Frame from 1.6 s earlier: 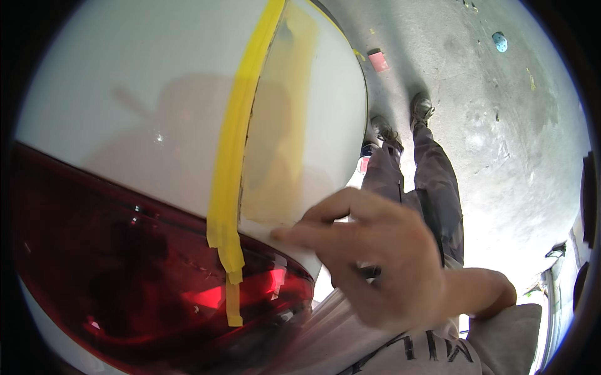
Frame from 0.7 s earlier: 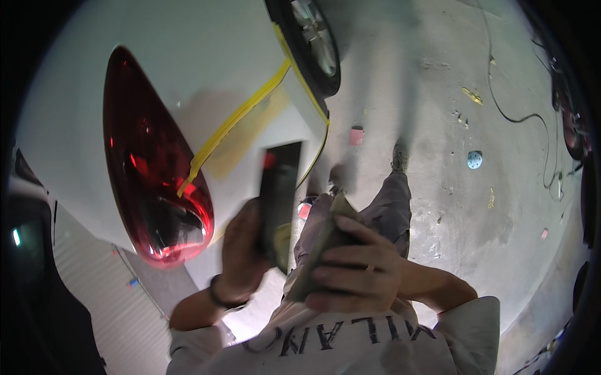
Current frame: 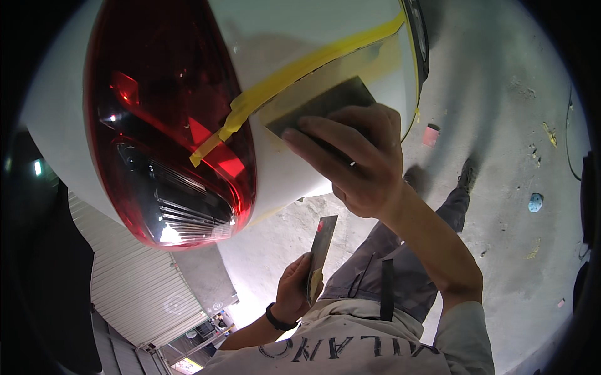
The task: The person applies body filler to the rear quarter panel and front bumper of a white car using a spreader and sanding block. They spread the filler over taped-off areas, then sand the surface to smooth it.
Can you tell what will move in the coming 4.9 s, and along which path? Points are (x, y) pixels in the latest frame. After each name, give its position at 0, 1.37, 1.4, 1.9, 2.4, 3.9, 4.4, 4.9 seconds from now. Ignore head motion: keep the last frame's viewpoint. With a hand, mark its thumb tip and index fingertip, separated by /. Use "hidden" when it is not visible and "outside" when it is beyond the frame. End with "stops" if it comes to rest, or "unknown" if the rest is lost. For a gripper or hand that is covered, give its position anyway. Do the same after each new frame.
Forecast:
small flat filler spreader: (321, 111) (414, 42) (411, 41) (412, 41) (404, 89) (475, 335) (331, 364) (269, 340)
metal mixing plate with red dab: (320, 258) (387, 212) (388, 212) (399, 207) (383, 218) (435, 254) (319, 362) (273, 338)
left hand: (304, 253)/(314, 265) (374, 217)/(386, 224) (374, 217)/(387, 224) (385, 211)/(397, 214) (369, 224)/(380, 226) (407, 264)/(416, 253) (314, 363)/(319, 361) (273, 342)/(274, 338)
right hand: (323, 163)/(295, 139) (425, 62)/(412, 44) (423, 60)/(409, 43) (425, 61)/(410, 45) (407, 103)/(402, 83) (475, 335)/(487, 324) (344, 374)/outside (267, 337)/(259, 327)

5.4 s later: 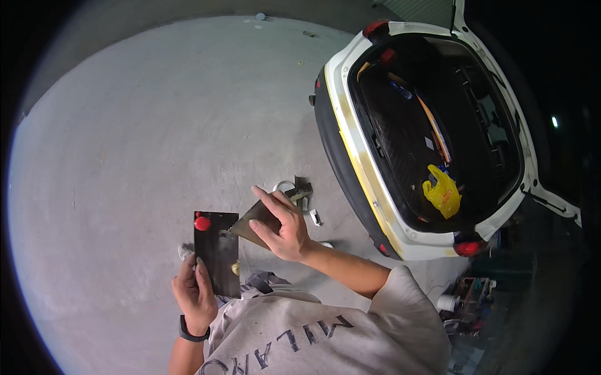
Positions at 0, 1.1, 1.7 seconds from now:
small flat filler spreader: (257, 223) outside outside
metal mixing plate with red dab: (218, 253) outside outside
left hand: (200, 262)/(204, 255) outside outside
right hand: (255, 224)/(258, 190) outside outside

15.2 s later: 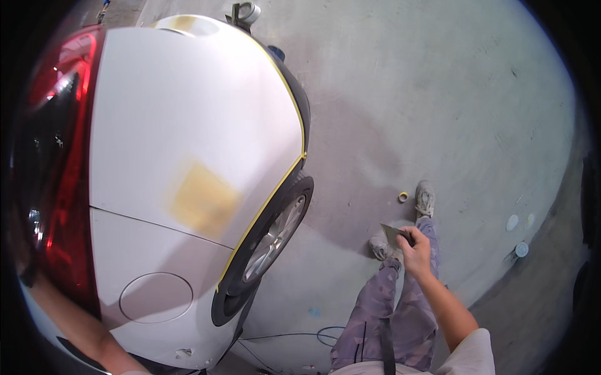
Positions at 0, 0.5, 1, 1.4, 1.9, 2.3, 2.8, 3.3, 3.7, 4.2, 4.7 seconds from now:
small flat filler spreader: (396, 235) (516, 167) hidden hidden hidden hidden hidden hidden hidden hidden hidden
right hand: (398, 235)/(400, 231) (522, 140)/(510, 125) unknown

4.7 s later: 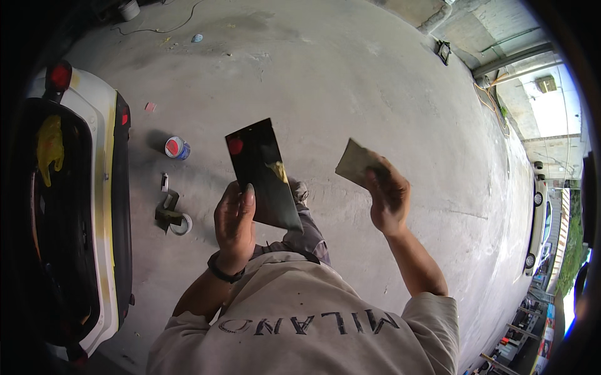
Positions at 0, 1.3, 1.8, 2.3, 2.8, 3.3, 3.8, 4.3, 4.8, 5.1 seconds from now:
small flat filler spreader: (358, 164) (390, 115) (383, 102) (383, 108) (383, 114) (379, 107) (388, 103) (376, 117) (381, 100) (396, 76)
metal mixing plate with red dab: (263, 173) (366, 72) (341, 55) (374, 87) (353, 80) (340, 71) (373, 99) (356, 95) (364, 98) (360, 111)
left hand: (252, 192)/(260, 195) (361, 80)/(355, 90) (337, 63)/(338, 74) (362, 87)/(365, 96) (341, 78)/(340, 83) (333, 71)/(330, 70) (363, 95)/(361, 101) (346, 97)/(343, 98) (353, 99)/(348, 100) (345, 109)/(352, 118)
right hand: (368, 175)/(359, 159) (391, 110)/(382, 94) (400, 101)/(386, 98) (392, 88)/(373, 75) (381, 116)/(386, 87) (386, 123)/(379, 107) (389, 94)/(381, 103) (368, 120)/(387, 116) (370, 110)/(385, 109) (400, 64)/(394, 74)

